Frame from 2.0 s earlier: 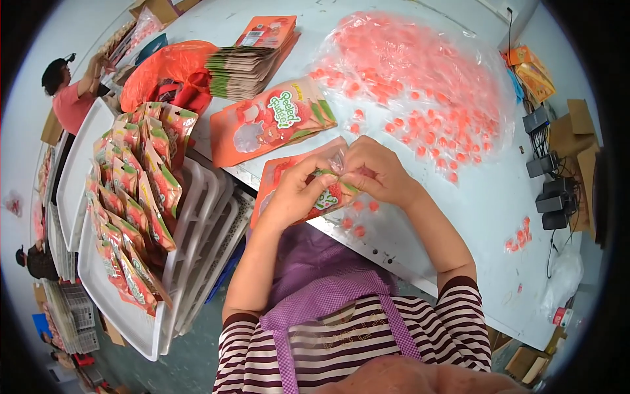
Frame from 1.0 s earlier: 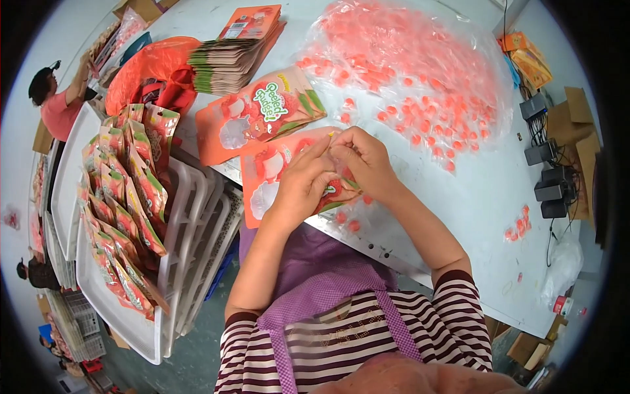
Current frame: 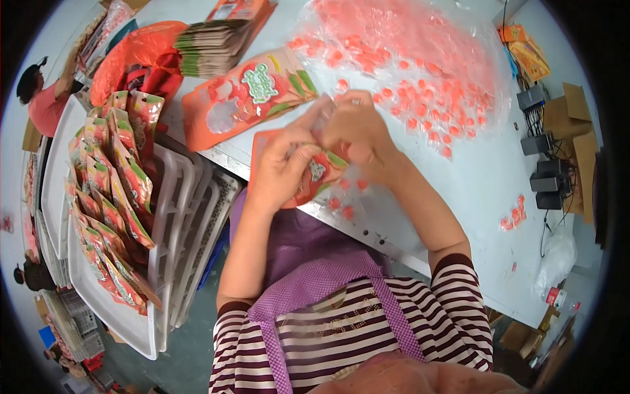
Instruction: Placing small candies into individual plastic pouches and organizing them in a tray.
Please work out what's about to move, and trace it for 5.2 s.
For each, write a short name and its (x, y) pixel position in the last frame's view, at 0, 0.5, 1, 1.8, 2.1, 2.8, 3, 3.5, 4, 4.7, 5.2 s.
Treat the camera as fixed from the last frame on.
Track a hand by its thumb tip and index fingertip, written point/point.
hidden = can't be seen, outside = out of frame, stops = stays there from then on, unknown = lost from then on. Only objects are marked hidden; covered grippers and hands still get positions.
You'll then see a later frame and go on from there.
orange printed candy pouch: (295, 165) (287, 157) (289, 161) (301, 166) (299, 166) (312, 185) (310, 192) (297, 203) (288, 187) (267, 230) (264, 251)
handful of wrapped red candies: hidden (348, 165) (342, 168) (349, 136) (340, 138) hidden hidden hidden hidden hidden hidden
few wrapped red candies: (342, 208) (342, 208) (342, 208) (342, 208) (342, 208) (342, 208) (342, 208) (342, 208) (354, 207) hidden hidden
left hand: (316, 150)/(312, 148) (279, 151)/(277, 147) (286, 159)/(283, 156) (329, 158)/(328, 152) (328, 153)/(329, 149) (338, 174)/(336, 173) (325, 177)/(324, 177) (290, 187)/(289, 179) (262, 198)/(265, 185) (318, 237)/(322, 237) (227, 258)/(231, 253)
right hand: (345, 169)/(328, 152) (362, 148)/(348, 123) (339, 178)/(338, 159) (361, 121)/(352, 121) (353, 144)/(345, 139) (358, 187)/(347, 177) (348, 211)/(344, 166) (390, 227)/(339, 188) (358, 211)/(350, 198) (324, 261)/(298, 235) (285, 204)/(277, 183)

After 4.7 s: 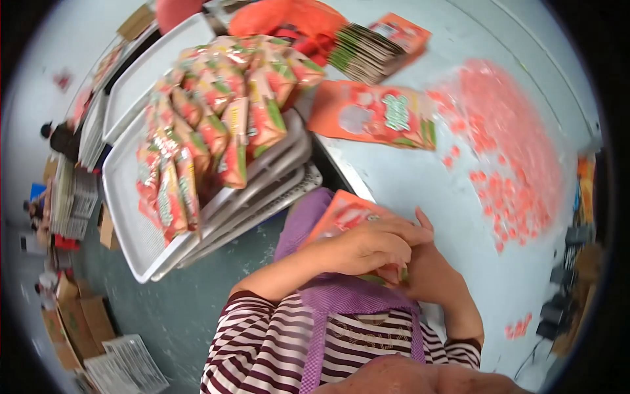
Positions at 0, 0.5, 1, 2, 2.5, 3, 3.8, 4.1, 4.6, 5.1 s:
orange printed candy pouch: (352, 231) (356, 245) (361, 211) (335, 232) (335, 232) (344, 254) (250, 238) (140, 229) (157, 213) (151, 202)
left hand: (395, 257)/(398, 258) (328, 235)/(334, 233) (328, 231)/(327, 216) (312, 227)/(310, 219) (320, 241)/(317, 228) (344, 258)/(345, 244) (212, 253)/(219, 230) (136, 232)/(121, 216) (143, 220)/(140, 213) (141, 220)/(140, 213)
right hand: (379, 281)/(373, 248) (386, 218)/(388, 198) (393, 207)/(394, 205) (389, 217)/(387, 214) (370, 223)/(376, 202) (365, 238)/(359, 240) (474, 356)/(457, 362) outside unknown

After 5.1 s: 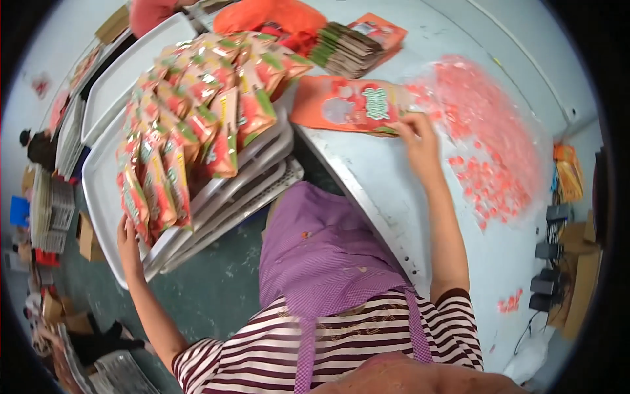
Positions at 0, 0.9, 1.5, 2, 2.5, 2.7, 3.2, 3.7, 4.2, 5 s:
orange printed candy pouch: (354, 104) (365, 181) (349, 175) (353, 190) (352, 190) (342, 182) (337, 187) (331, 190) (337, 188) (335, 200)
left hand: (126, 221)/(124, 215) (352, 224)/(364, 204) (369, 207)/(362, 190) (366, 201)/(357, 202) (362, 208)/(356, 207) (363, 211)/(360, 205) (358, 207)/(350, 183) (355, 210)/(347, 192) (348, 201)/(343, 188) (342, 221)/(349, 191)
right hand: (397, 127)/(402, 120) (408, 189)/(412, 178) (373, 197)/(382, 206) (364, 211)/(376, 218) (374, 203)/(379, 212) (370, 207)/(374, 205) (360, 220)/(365, 215) (361, 216)/(362, 208) (358, 220)/(361, 204) (379, 208)/(370, 192)

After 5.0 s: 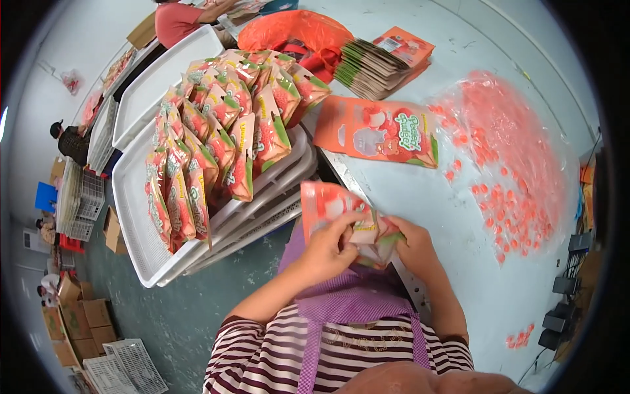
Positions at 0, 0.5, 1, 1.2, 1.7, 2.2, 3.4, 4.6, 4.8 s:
orange printed candy pouch: (349, 225) (360, 214) (347, 223) (344, 227) (333, 227) (332, 233) (373, 188) (377, 183) (382, 182)
bunch of wrapped red candies: hidden hidden hidden hidden hidden hidden (497, 209) (471, 240) (476, 244)
left hand: (353, 247)/(362, 218) (354, 255)/(380, 250) (347, 275)/(356, 250) (342, 277)/(352, 252) (349, 271)/(354, 261) (351, 277)/(354, 269) (366, 201)/(372, 190) (391, 187)/(393, 180) (398, 189)/(399, 183)
right hand: (392, 236)/(386, 219) (392, 236)/(389, 218) (381, 242)/(375, 228) (377, 240)/(370, 229) (378, 242)/(371, 234) (377, 245)/(369, 238) (483, 204)/(492, 190) (459, 270)/(475, 254) (476, 279)/(491, 267)

